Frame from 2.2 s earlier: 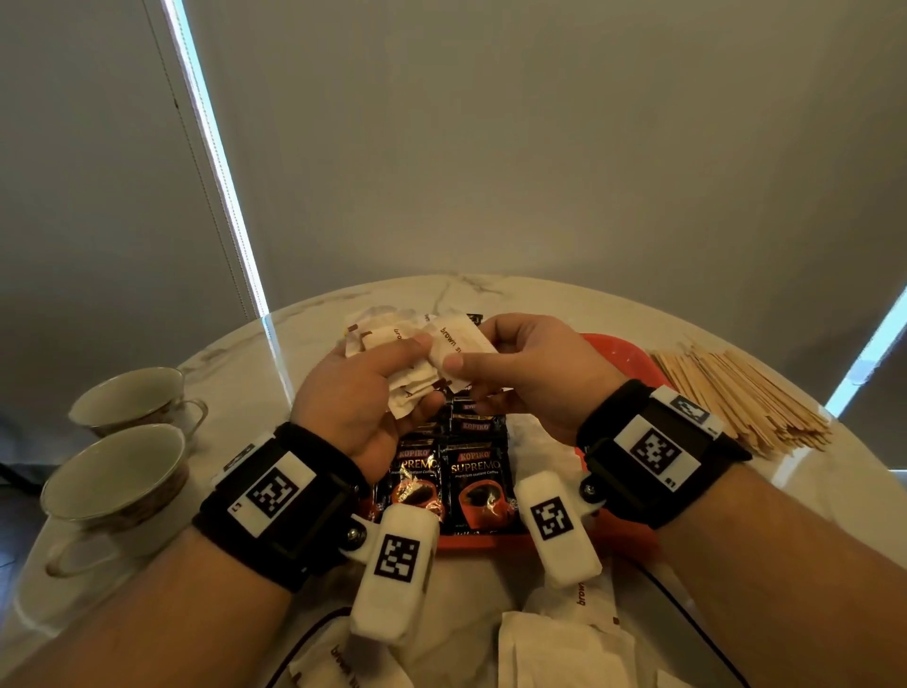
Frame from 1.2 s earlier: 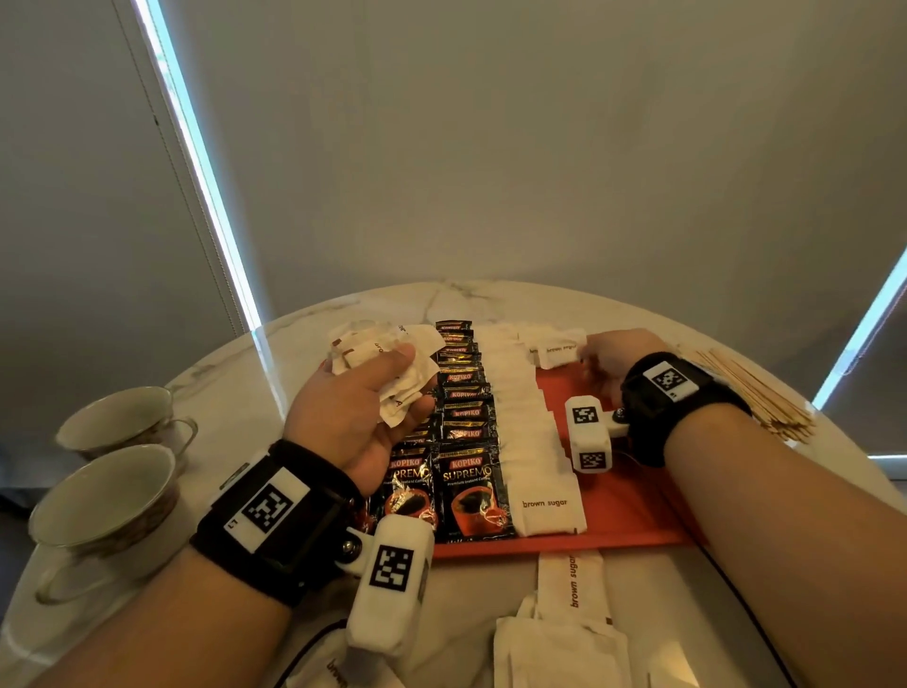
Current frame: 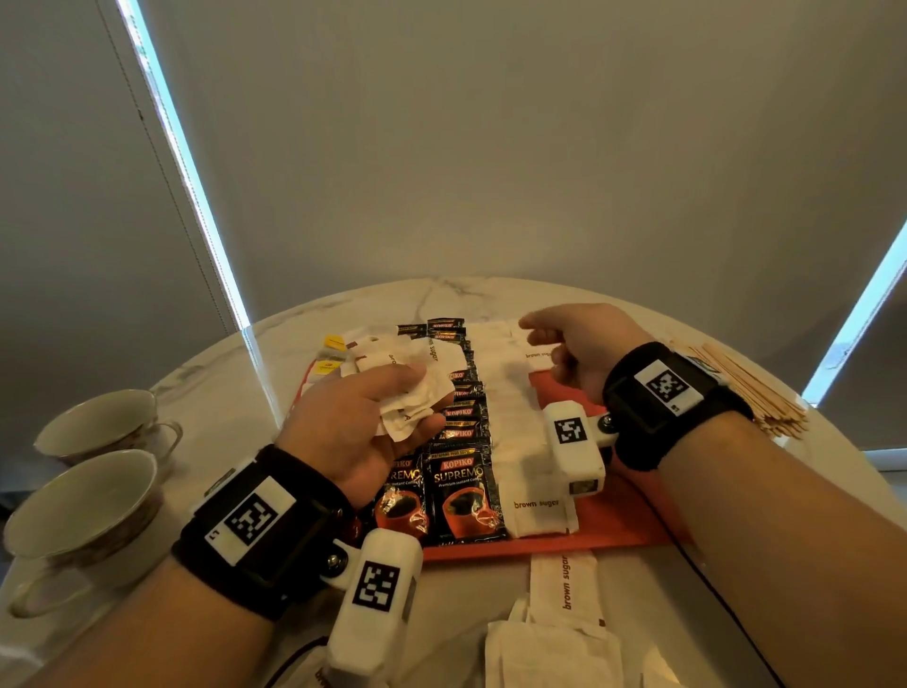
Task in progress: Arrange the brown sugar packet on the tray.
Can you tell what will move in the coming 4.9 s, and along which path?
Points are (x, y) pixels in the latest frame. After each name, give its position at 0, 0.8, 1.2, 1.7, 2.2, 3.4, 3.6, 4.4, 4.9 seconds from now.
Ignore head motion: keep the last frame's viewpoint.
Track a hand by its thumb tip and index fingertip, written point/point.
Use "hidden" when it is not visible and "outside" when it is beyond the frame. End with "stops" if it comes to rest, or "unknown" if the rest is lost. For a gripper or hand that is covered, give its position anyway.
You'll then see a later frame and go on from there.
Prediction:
bunch of brown sugar packets: (402, 380) (378, 371) (393, 370) (367, 358) (359, 356) (365, 361) (365, 361) (405, 388) (390, 375)
brown sugar packet: hidden (457, 357) (466, 389) (434, 348) (428, 337) (542, 357) (545, 362) hidden hidden
left hand: (423, 370)/(422, 357) (409, 345)/(402, 339) (440, 375)/(425, 348) (407, 347)/(385, 323) (403, 347)/(376, 317) (393, 346)/(368, 324) (393, 346)/(367, 325) (415, 351)/(435, 361) (393, 348)/(409, 346)
right hand: (528, 324)/(525, 334) (453, 360)/(444, 342) (442, 354)/(449, 373) (434, 347)/(449, 358) (453, 339)/(455, 340) (564, 370)/(567, 376) (554, 356)/(562, 369) (435, 385)/(449, 384) (461, 364)/(467, 360)

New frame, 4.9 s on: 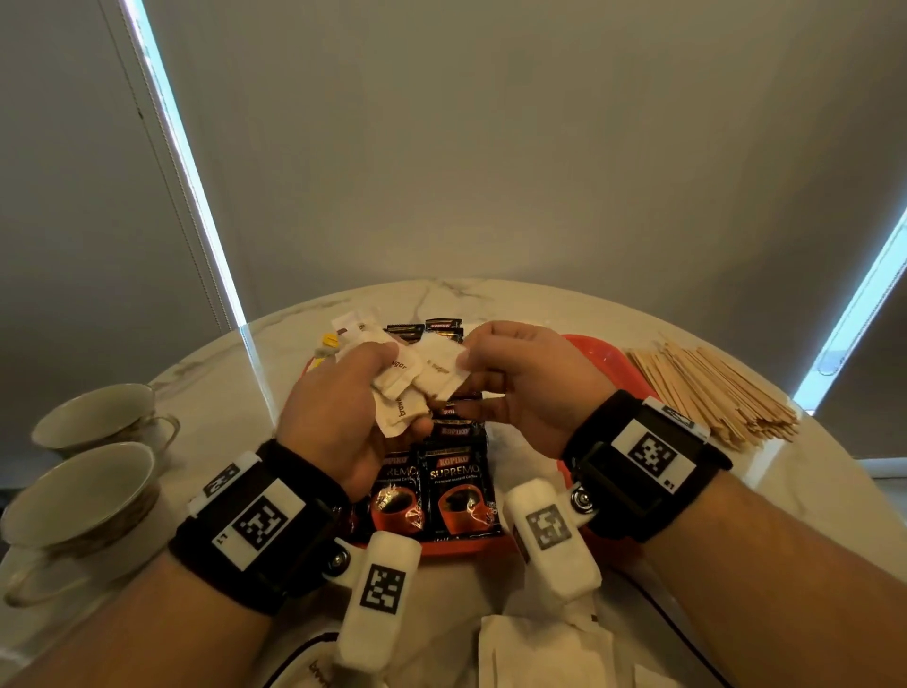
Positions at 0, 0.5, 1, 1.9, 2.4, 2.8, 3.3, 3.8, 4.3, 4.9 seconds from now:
bunch of brown sugar packets: (387, 372) (373, 356) (377, 362) (362, 364) (356, 359) (381, 371) (408, 391) (400, 374) (376, 362) (398, 370)
brown sugar packet: (441, 366) (451, 364) (456, 374) (547, 368) (546, 372) (539, 376) hidden hidden hidden hidden
brown sugar packet: hidden hidden hidden hidden hidden hidden (442, 382) (462, 379) (454, 358) (477, 390)
left hand: (391, 345)/(406, 343) (433, 368)/(407, 350) (437, 369)/(419, 352) (409, 352)/(392, 342) (402, 347)/(387, 339) (402, 370)/(404, 347) (418, 405)/(432, 358) (453, 369)/(444, 358) (439, 365)/(421, 350) (461, 400)/(437, 363)
right hand: (458, 362)/(463, 357) (460, 361)/(460, 355) (451, 332)/(441, 345) (565, 370)/(572, 380) (560, 365)/(567, 379) (548, 367)/(545, 375) (453, 368)/(463, 385) (468, 363)/(478, 354) (465, 365)/(458, 363) (467, 344)/(457, 369)

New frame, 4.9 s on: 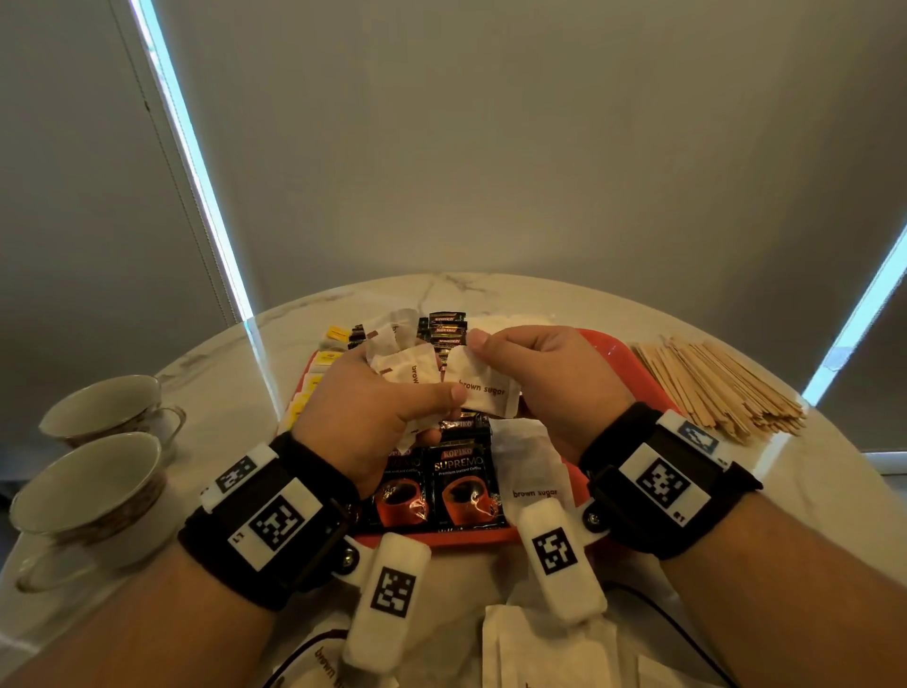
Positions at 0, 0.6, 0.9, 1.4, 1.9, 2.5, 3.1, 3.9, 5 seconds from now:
bunch of brown sugar packets: (402, 362) (378, 349) (362, 347) (360, 348) (366, 350) (440, 425) (404, 376) (380, 360) (385, 369)
brown sugar packet: (482, 382) (459, 358) (526, 320) (553, 370) (554, 372) hidden hidden hidden hidden
brown sugar packet: hidden hidden hidden hidden hidden (444, 355) (470, 382) (455, 366) (560, 377)
left hand: (465, 391)/(441, 355) (435, 362)/(412, 338) (416, 349)/(393, 335) (411, 346)/(391, 338) (416, 354)/(401, 345) (474, 427)/(484, 402) (467, 377)/(459, 363) (426, 341)/(421, 339) (417, 334)/(417, 339)
right hand: (472, 335)/(461, 360) (466, 372)/(465, 361) (543, 333)/(542, 321) (573, 374)/(574, 383) (571, 366)/(572, 373) (448, 354)/(451, 361) (467, 354)/(459, 356) (471, 357)/(474, 365) (587, 394)/(582, 392)

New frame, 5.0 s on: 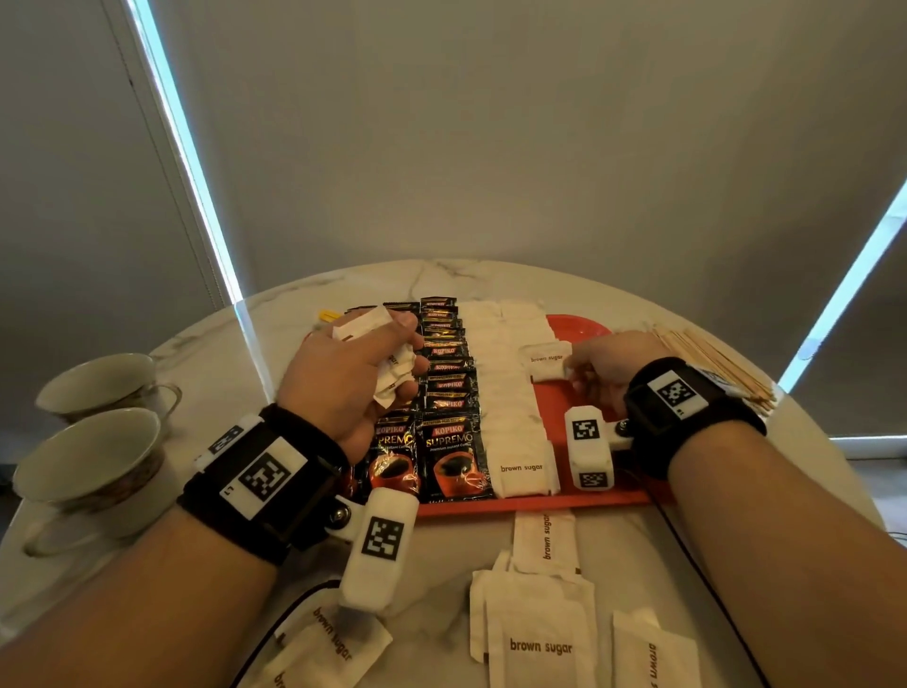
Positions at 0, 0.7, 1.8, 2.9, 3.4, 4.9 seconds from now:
bunch of brown sugar packets: (380, 349) (407, 367) (406, 389) (399, 377) (414, 376) (388, 375)
brown sugar packet: hidden hidden (449, 344) (550, 371) (547, 380) (547, 380)
left hand: (411, 315)/(411, 320) (406, 361)/(430, 345) (431, 327)/(443, 331) (419, 324)/(419, 330) (408, 382)/(424, 341) (427, 328)/(407, 346)
right hand: (572, 377)/(568, 374) (542, 335)/(542, 341) (469, 321)/(462, 344) (577, 375)/(573, 378) (555, 353)/(550, 358) (450, 350)/(447, 344)

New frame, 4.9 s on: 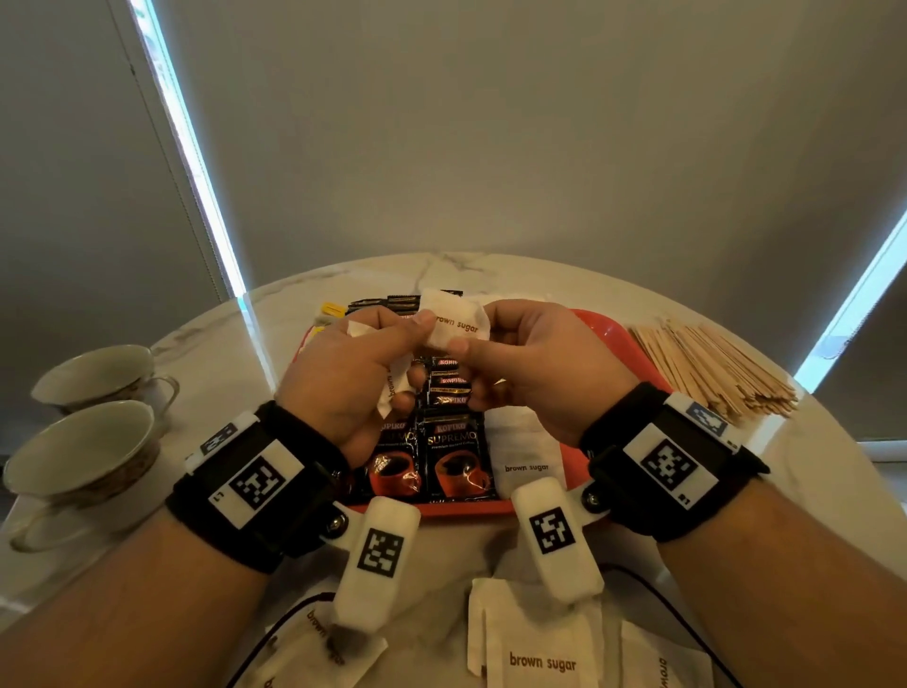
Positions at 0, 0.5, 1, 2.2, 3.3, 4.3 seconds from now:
bunch of brown sugar packets: (388, 369) (378, 346) (386, 365) (398, 381) (429, 344) (413, 373)
brown sugar packet: (453, 322) (459, 327) (563, 342) (559, 387) stops
brown sugar packet: hidden hidden hidden hidden (500, 339) (575, 349)
left hand: (429, 321)/(407, 339) (435, 326)/(420, 342) (427, 317)/(419, 332) (406, 376)/(414, 340) (493, 364)/(474, 323) (450, 353)/(446, 336)
right hand: (452, 343)/(450, 337) (484, 311)/(478, 318) (582, 346)/(580, 335) (561, 361)/(561, 379) (504, 333)/(501, 323) (584, 356)/(582, 348)

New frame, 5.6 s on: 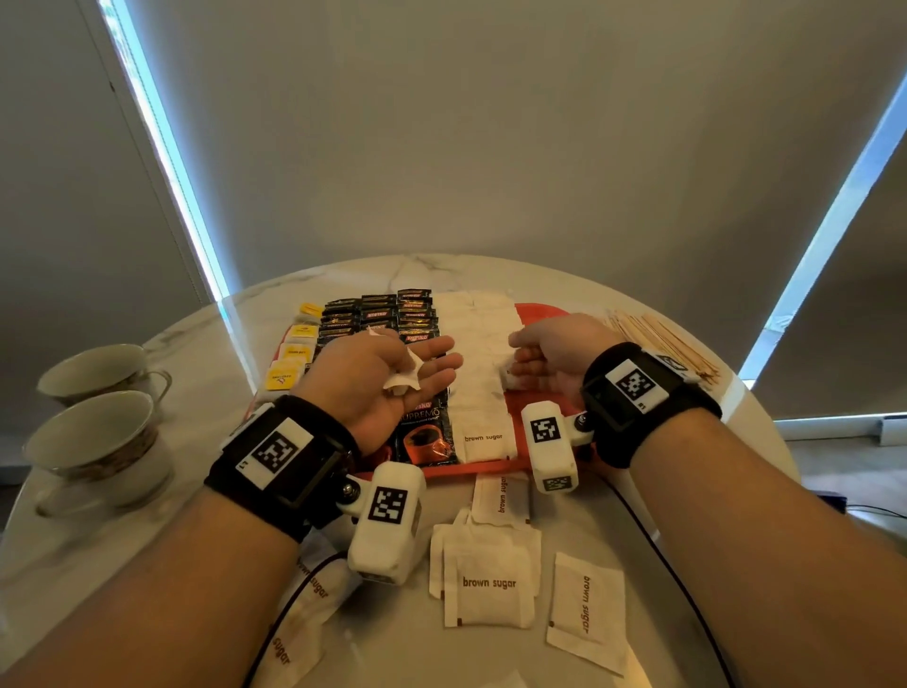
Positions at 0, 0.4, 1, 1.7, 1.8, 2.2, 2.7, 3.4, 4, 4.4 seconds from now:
brown sugar packet: hidden (415, 339) (426, 337) (499, 343) (520, 361) (527, 379) (526, 381) hidden hidden hidden
left hand: (413, 372)/(422, 336) (440, 346)/(450, 321) (405, 311)/(413, 317) (407, 328)/(406, 321) (403, 340)/(407, 326) (400, 352)/(404, 331) (391, 373)/(395, 328) (431, 342)/(411, 300) (416, 320)/(413, 326) (432, 348)/(443, 318)
right hand: (508, 344)/(508, 348) (419, 334)/(424, 343) (433, 345)/(438, 339) (520, 353)/(516, 342) (545, 368)/(543, 364) (560, 384)/(554, 387) (550, 371)/(550, 361) (433, 322)/(435, 330) (426, 338)/(438, 348) (455, 316)/(457, 318)

